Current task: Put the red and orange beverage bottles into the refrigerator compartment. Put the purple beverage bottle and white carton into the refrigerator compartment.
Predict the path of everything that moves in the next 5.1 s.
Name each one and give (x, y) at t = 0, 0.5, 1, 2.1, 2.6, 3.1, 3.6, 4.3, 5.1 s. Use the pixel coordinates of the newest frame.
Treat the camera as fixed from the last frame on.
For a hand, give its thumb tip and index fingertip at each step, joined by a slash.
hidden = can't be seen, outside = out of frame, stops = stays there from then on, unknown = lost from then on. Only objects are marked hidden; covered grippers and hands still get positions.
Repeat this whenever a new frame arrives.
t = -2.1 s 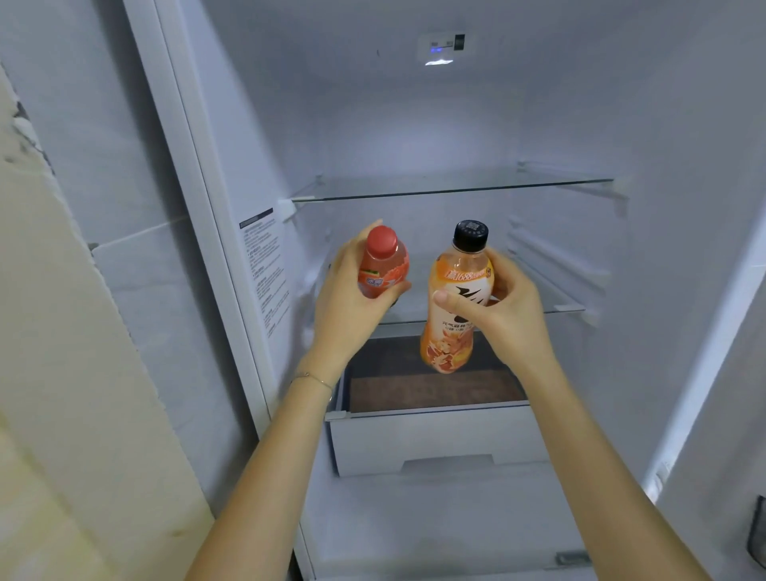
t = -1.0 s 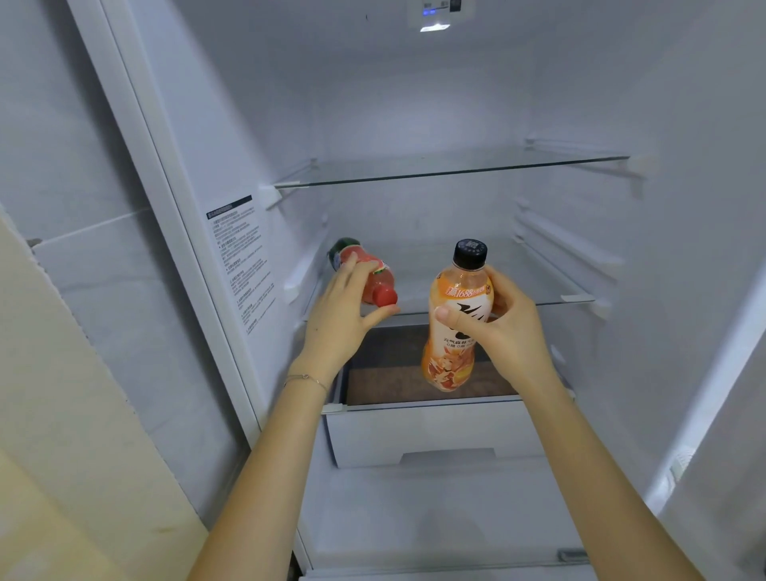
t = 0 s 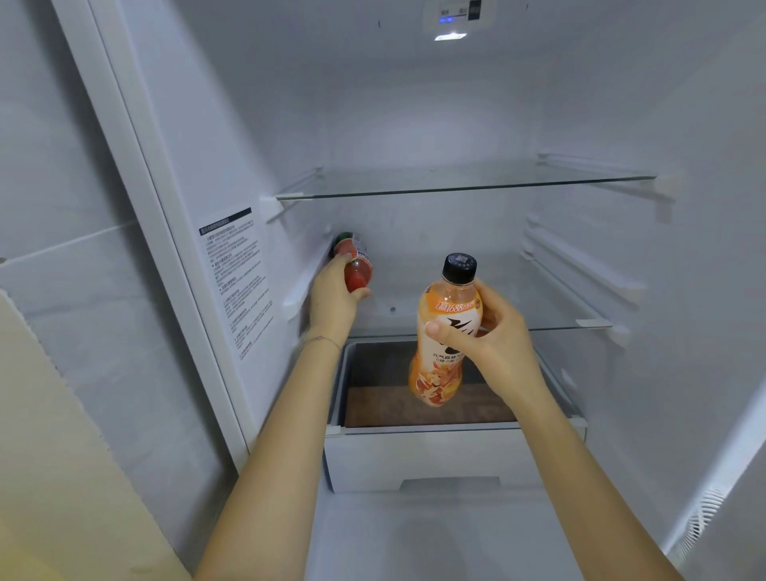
orange beverage bottle: (446, 333) (446, 322) (448, 266) (406, 274) (389, 263) (386, 260) (389, 253) (389, 253) hidden
left hand: (370, 291)/(349, 256) (376, 285)/(354, 249) (394, 256)/(395, 243) (424, 305)/(401, 267) (401, 286)/(382, 261) (395, 280)/(379, 249) (432, 302)/(419, 255) outside unknown
right hand: (428, 326)/(449, 286) (426, 315)/(449, 273) (419, 280)/(455, 220) (404, 324)/(411, 262) (395, 302)/(396, 252) (391, 298)/(395, 249) (461, 329)/(493, 260) outside unknown

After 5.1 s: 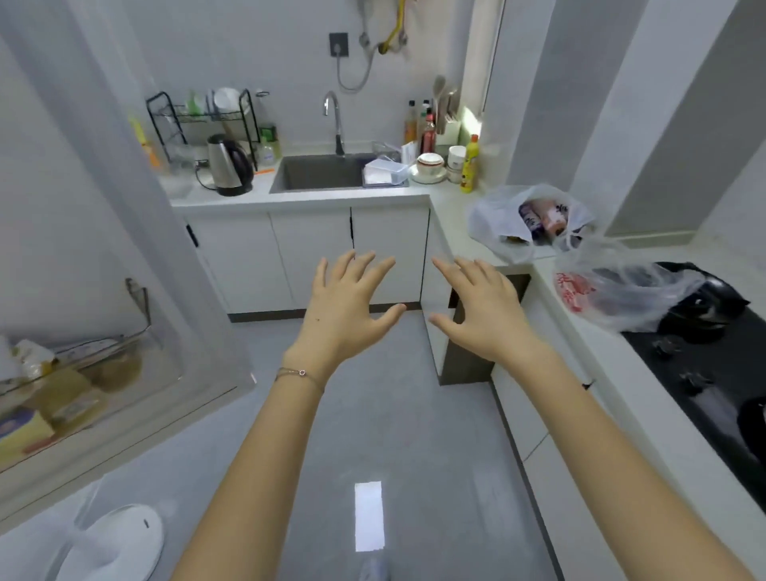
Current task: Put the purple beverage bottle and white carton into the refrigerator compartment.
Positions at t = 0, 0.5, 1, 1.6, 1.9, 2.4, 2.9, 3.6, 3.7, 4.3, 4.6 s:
purple beverage bottle: hidden hidden hidden hidden hidden hidden (517, 214) (531, 191) (534, 190) (517, 164) (500, 171)
white plastic bag with green print: (527, 222) (527, 222) (527, 222) (527, 222) (527, 222) (527, 214) (531, 198) (541, 172) (541, 172) (550, 168) (551, 163)
left hand: (402, 301)/(391, 254) (489, 243)/(491, 209) (533, 213)/(531, 197) (539, 200)/(534, 193) (524, 215)/(522, 201) (507, 220)/(505, 205) (516, 203)/(504, 195) (540, 188)/(532, 176) (545, 188)/(538, 175) (529, 157)/(516, 143) (514, 169)/(501, 153)
right hand: (430, 309)/(438, 251) (516, 257)/(537, 221) (556, 223)/(574, 197) (554, 216)/(561, 200) (533, 219)/(539, 208) (515, 212)/(522, 219) (517, 201)/(521, 206) (537, 168)/(541, 172) (539, 167)/(543, 170) (537, 184)/(538, 190) (514, 218)/(515, 222)

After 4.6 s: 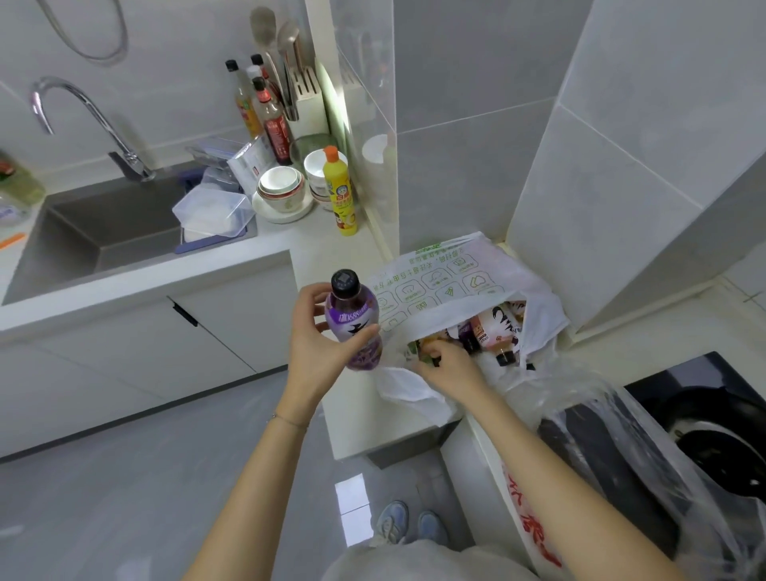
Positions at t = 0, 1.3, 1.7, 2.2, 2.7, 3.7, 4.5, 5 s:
purple beverage bottle: (353, 321) (347, 356) (345, 363) (345, 368) stops
white and blue carton: hidden hidden hidden hidden hidden (394, 342) (391, 344) (418, 312)
white plastic bag with green print: (461, 305) (442, 313) (436, 308) (436, 307) (441, 303) (454, 307) (450, 303) (452, 300)
left hand: (378, 329)/(341, 291) (365, 361)/(334, 331) (361, 370)/(329, 343) (360, 364)/(329, 331) (400, 322)/(379, 316) (378, 323)/(388, 307) (367, 347)/(381, 308) (369, 333)/(379, 300)
right hand: (412, 364)/(418, 357) (410, 355)/(422, 365) (398, 339)/(415, 355) (386, 327)/(399, 346) (396, 315)/(395, 329) (386, 376)/(374, 358) (381, 353)/(396, 340) (410, 310)/(440, 284)

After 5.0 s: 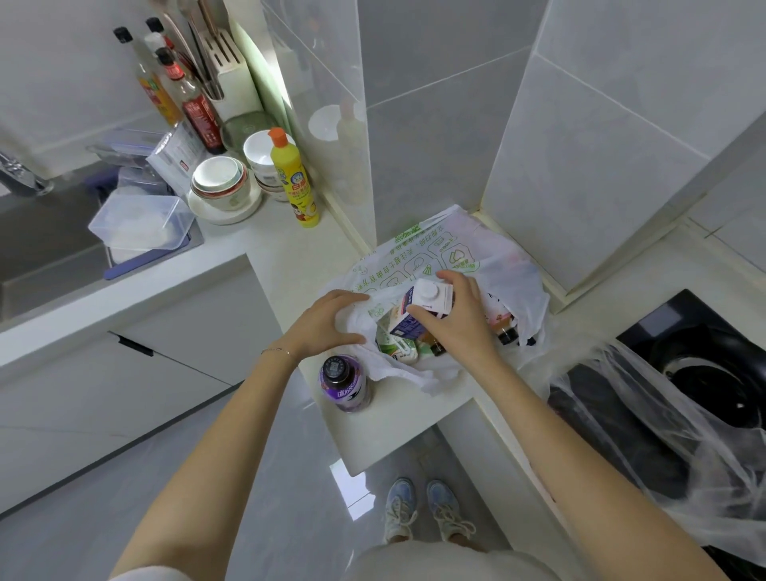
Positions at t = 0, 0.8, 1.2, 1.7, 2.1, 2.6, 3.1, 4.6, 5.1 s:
purple beverage bottle: (345, 382) (343, 377) (337, 380) (267, 539) outside hidden hidden hidden hidden
white and blue carton: (420, 310) (402, 371) (393, 387) (346, 502) outside hidden hidden hidden hidden
white plastic bag with green print: (443, 285) (431, 300) (431, 300) (431, 300) (431, 300) hidden hidden hidden hidden
left hand: (365, 338)/(368, 299) (369, 403)/(341, 357) (362, 407)/(329, 366) outside/(224, 557) unknown
right hand: (410, 310)/(436, 274) (387, 358)/(403, 325) (372, 381)/(382, 340) (322, 489)/(309, 431) outside unknown

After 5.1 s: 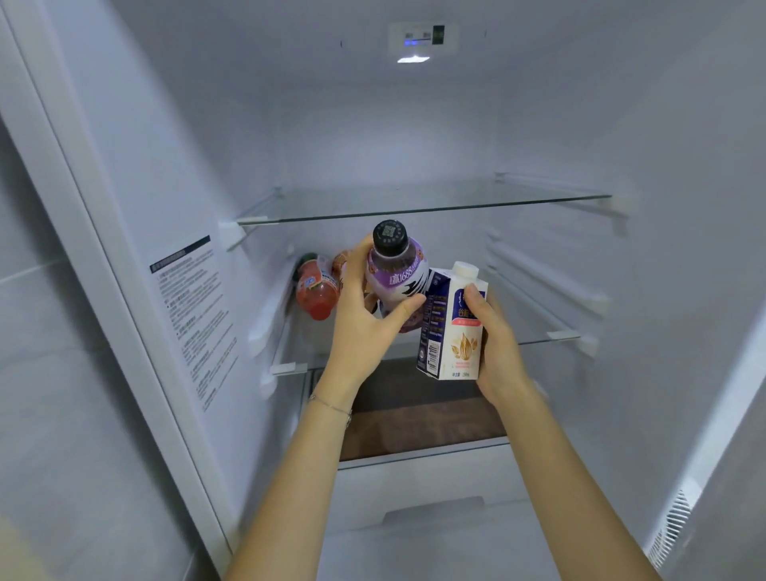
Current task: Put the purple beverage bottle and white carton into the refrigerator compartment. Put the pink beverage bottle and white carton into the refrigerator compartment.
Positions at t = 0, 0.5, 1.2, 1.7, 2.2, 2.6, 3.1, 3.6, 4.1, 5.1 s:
purple beverage bottle: (397, 274) (414, 283) (403, 292) (401, 281) (399, 275) (398, 275) (396, 275) (396, 275) (396, 275) hidden
white and blue carton: (454, 325) (460, 324) (460, 291) (441, 265) (426, 253) (424, 251) (422, 248) (421, 247) (421, 247) hidden
left hand: (422, 294)/(381, 235) (438, 280)/(418, 256) (423, 318)/(406, 271) (430, 316)/(403, 268) (422, 305)/(393, 260) (420, 304)/(392, 260) (411, 288)/(387, 253) (413, 301)/(390, 263) (511, 390)/(482, 317) unknown
right hand: (462, 293)/(449, 283) (464, 289)/(451, 291) (462, 261)/(459, 251) (439, 247)/(447, 229) (426, 241)/(426, 226) (423, 254)/(429, 234) (420, 257)/(437, 234) (429, 288)/(453, 243) (528, 397)/(553, 307) unknown

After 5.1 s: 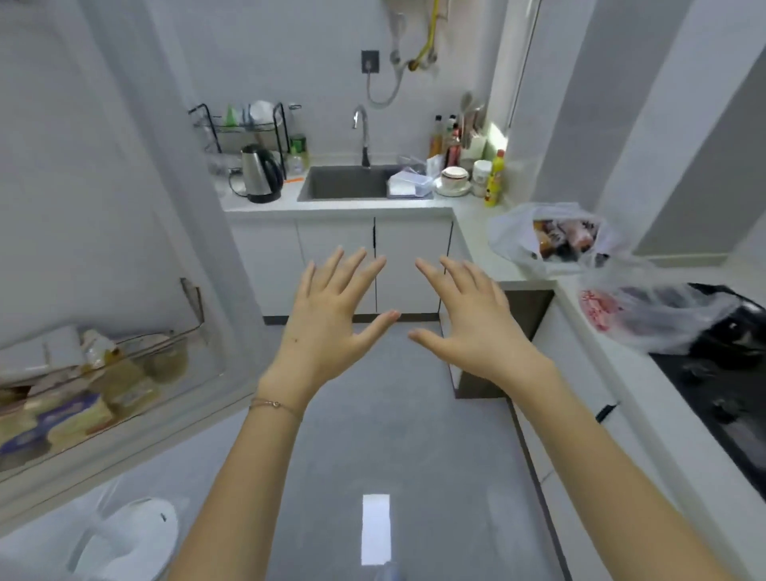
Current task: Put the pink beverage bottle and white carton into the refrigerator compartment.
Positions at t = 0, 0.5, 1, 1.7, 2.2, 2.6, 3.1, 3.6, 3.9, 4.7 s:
pink beverage bottle: (577, 235) (577, 235) (577, 235) (577, 235) (579, 231) (579, 238) (577, 240) (587, 218) (567, 199) (512, 219)
left hand: (396, 309)/(383, 255) (491, 245)/(489, 218) (552, 218)/(551, 201) (588, 212)/(583, 203) (570, 221)/(569, 212) (569, 229)/(566, 212) (562, 236)/(572, 208) (588, 217)/(590, 205) (578, 198)/(572, 184) (524, 218)/(515, 205)
right hand: (408, 323)/(420, 251) (525, 272)/(550, 235) (583, 239)/(606, 214) (591, 222)/(602, 205) (579, 234)/(587, 222) (577, 237)/(592, 225) (571, 241)/(586, 239) (581, 211)/(591, 208) (586, 189)/(592, 183) (536, 236)/(537, 231)

